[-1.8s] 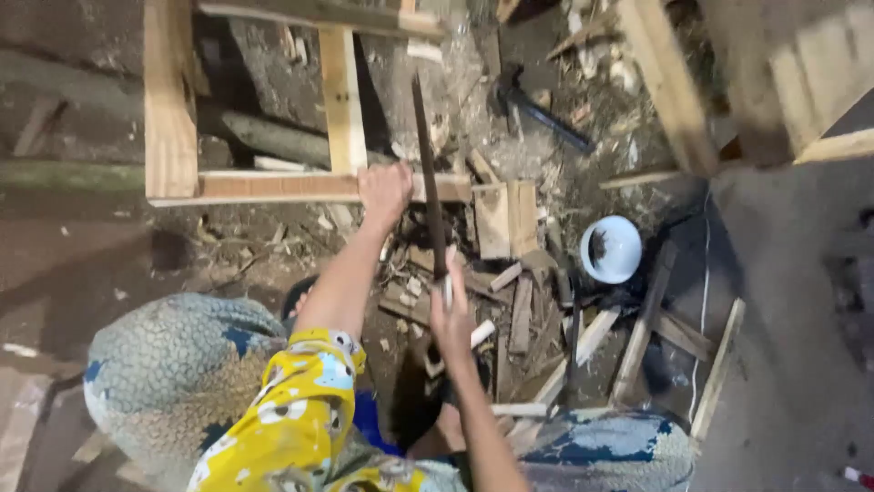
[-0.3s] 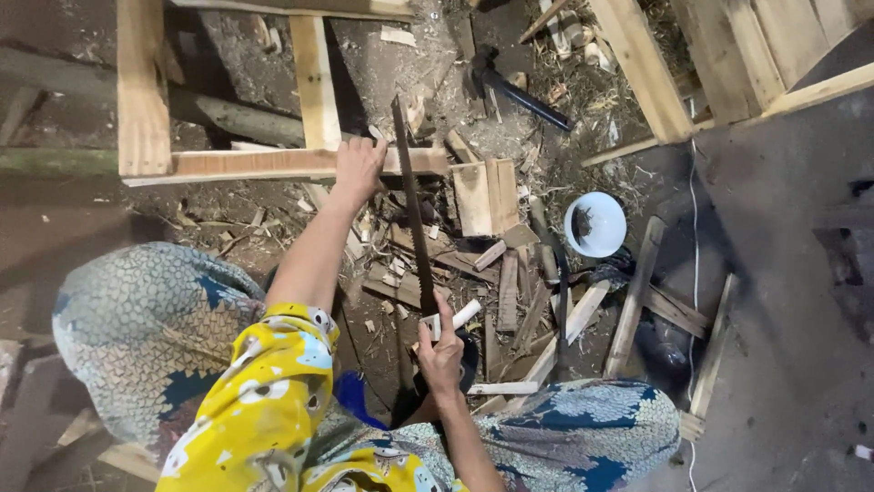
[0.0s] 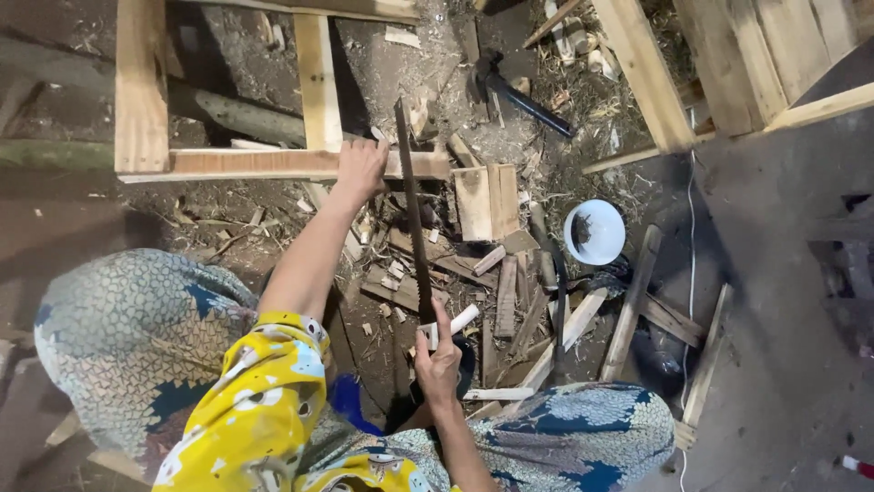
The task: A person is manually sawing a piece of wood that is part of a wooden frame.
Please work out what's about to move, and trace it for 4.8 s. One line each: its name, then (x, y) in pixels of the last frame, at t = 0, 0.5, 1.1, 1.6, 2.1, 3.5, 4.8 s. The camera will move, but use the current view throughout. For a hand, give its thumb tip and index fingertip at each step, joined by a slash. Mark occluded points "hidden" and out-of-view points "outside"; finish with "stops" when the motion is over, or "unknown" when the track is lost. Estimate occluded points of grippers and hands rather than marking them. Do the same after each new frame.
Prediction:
hand saw with white handle: (415, 225) (417, 221) (405, 188) (403, 172) (399, 149) (401, 156) (405, 183)
wooden frame with two crosspieces: (284, 87) (282, 83) (266, 73) (262, 66) (262, 74) (271, 70) (257, 69)
left hand: (375, 173)/(378, 151) (390, 138)/(372, 163) (377, 142)/(375, 157) (376, 139)/(376, 155) (378, 144)/(376, 158) (375, 142)/(372, 156) (372, 138)/(370, 155)
right hand: (418, 336)/(432, 300) (426, 330)/(443, 291) (406, 294)/(412, 271) (398, 272)/(409, 258) (399, 232)/(401, 245) (401, 254)/(405, 257) (409, 282)/(426, 264)

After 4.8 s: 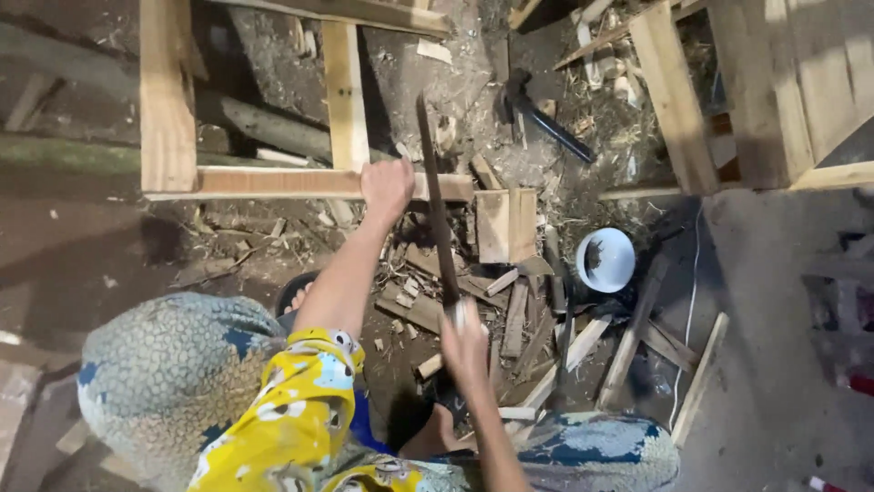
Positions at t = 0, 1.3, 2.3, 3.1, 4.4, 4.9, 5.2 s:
hand saw with white handle: (438, 216) (448, 255) (455, 234) (465, 230) (468, 232) (458, 227) (445, 223)
wooden frame with two crosspieces: (306, 98) (306, 99) (326, 99) (340, 96) (340, 96) (340, 96) (319, 94)
left hand: (407, 162)/(402, 177) (405, 162)/(398, 180) (400, 214)/(402, 171) (367, 252)/(354, 229) (368, 228)/(360, 211) (363, 201)/(348, 169) (376, 190)/(385, 150)
right hand: (435, 317)/(452, 300) (455, 368)/(474, 328) (445, 328)/(464, 289) (449, 316)/(470, 286) (452, 307)/(475, 282) (447, 314)/(458, 295) (434, 319)/(453, 299)

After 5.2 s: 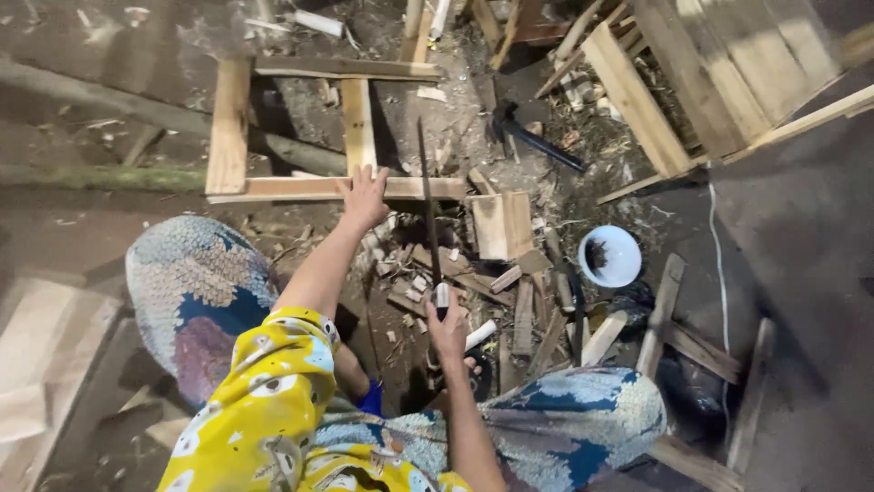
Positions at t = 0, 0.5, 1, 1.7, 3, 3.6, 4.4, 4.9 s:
hand saw with white handle: (432, 219) (429, 214) (425, 207) (425, 187) (445, 245) (438, 240) (433, 232) (433, 232)
left hand: (379, 206)/(385, 172) (379, 188)/(385, 181) (392, 167)/(382, 191) (393, 166)/(385, 189) (401, 178)/(395, 173) (403, 182)/(394, 192) (405, 183)/(398, 197) (403, 182)/(395, 200)
right hand: (425, 305)/(445, 292) (420, 302)/(439, 288) (428, 293)/(438, 278) (432, 260)/(438, 249) (454, 340)/(463, 333) (447, 335)/(461, 296) (439, 322)/(453, 285) (444, 327)/(455, 286)

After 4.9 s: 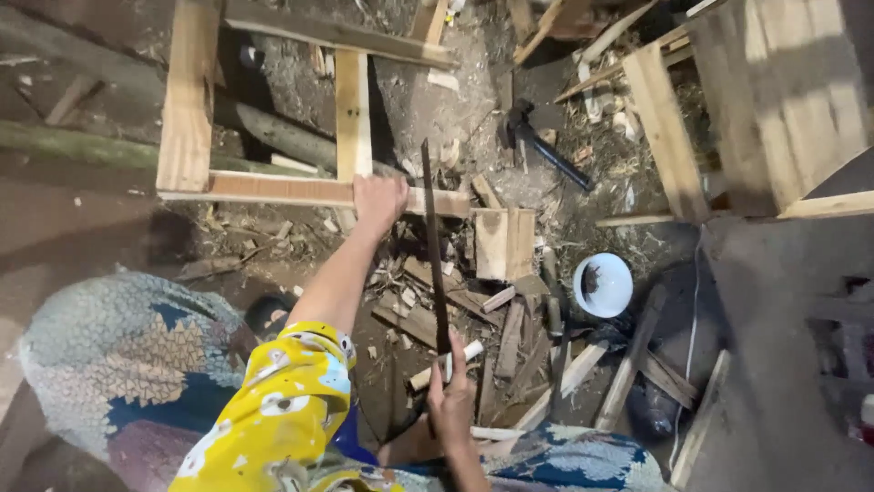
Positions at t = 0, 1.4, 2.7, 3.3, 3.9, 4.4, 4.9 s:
hand saw with white handle: (436, 260) (433, 228) (432, 244) (427, 177) (430, 221) (430, 245) (430, 245)
left hand: (400, 178)/(389, 197) (401, 180)/(392, 192) (397, 179)/(385, 165) (397, 173)/(393, 184) (399, 175)/(391, 191) stops
right hand: (438, 369)/(455, 330) (433, 324)/(445, 293) (433, 350)/(442, 327) (419, 272)/(437, 253) (421, 320)/(427, 311) (426, 356)/(451, 330) (421, 351)/(430, 341)

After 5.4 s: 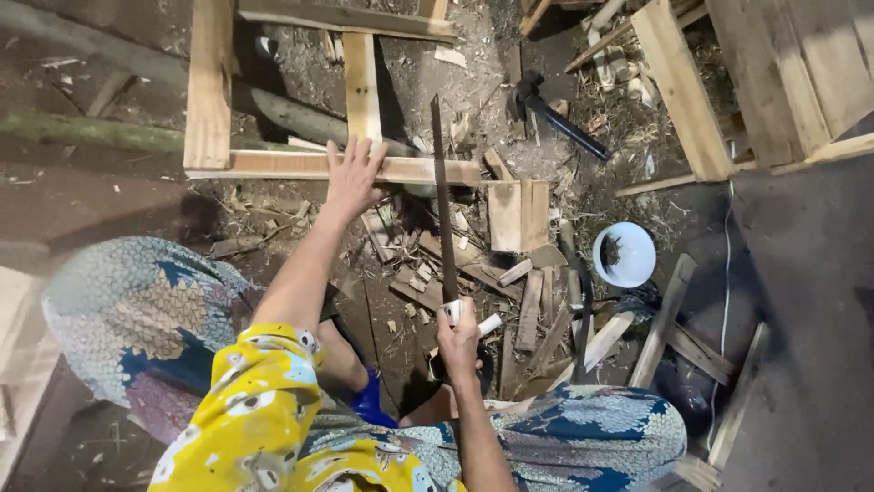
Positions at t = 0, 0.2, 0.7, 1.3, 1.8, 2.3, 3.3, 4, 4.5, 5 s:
hand saw with white handle: (444, 212) (447, 214) (447, 216) (439, 158) (441, 145) (440, 173) (440, 187) (441, 168) (444, 218) (441, 214)
left hand: (378, 189)/(383, 146) (369, 190)/(376, 152) (396, 191)/(409, 157) (398, 170)/(401, 162) (401, 167)/(401, 165) (400, 168)/(400, 167) (394, 166)/(399, 162) (399, 168)/(400, 162) (404, 175)/(400, 159) (409, 150)/(397, 162)
right hand: (437, 315)/(446, 303) (439, 316)/(449, 306) (439, 315)/(449, 310) (433, 245)/(443, 232) (429, 238)/(439, 239) (427, 272)/(434, 272) (432, 285)/(441, 288) (428, 270)/(438, 268) (450, 320)/(468, 291) (456, 315)/(468, 269)

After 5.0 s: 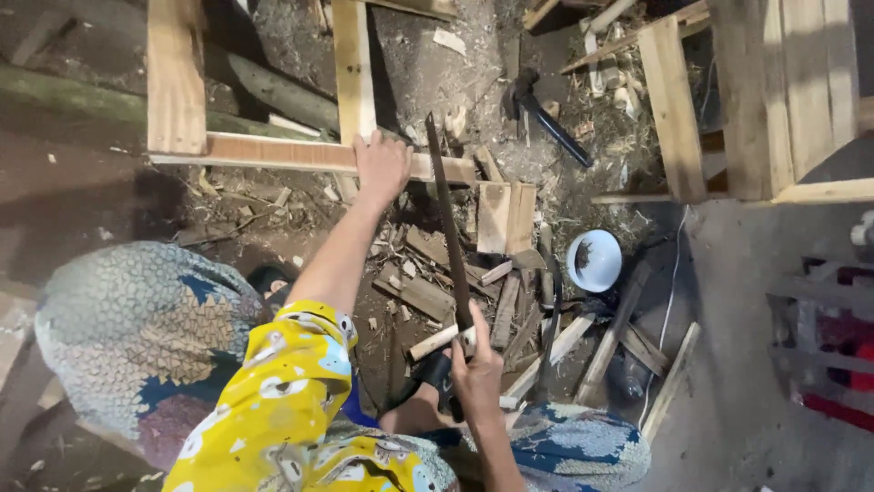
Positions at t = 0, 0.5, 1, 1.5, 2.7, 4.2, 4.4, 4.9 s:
hand saw with white handle: (449, 235) (450, 222) (440, 196) (446, 222) (452, 238) (504, 242) (524, 235) (476, 241)
wooden frame with two crosspieces: (314, 74) (313, 75) (307, 80) (330, 74) (333, 82) (362, 93) (353, 89) (333, 96)
left hand: (410, 148)/(395, 158) (407, 145)/(397, 159) (402, 152)/(394, 162) (411, 155)/(399, 167) (328, 162)/(323, 155) (427, 211)/(436, 160) (414, 208)/(419, 156) (421, 179)/(404, 180)
right hand: (455, 343)/(474, 300) (462, 322)/(476, 279) (445, 291)/(460, 246) (444, 316)/(461, 268) (444, 333)/(461, 290) (478, 339)/(509, 305) (486, 336)/(521, 308) (456, 343)/(481, 308)

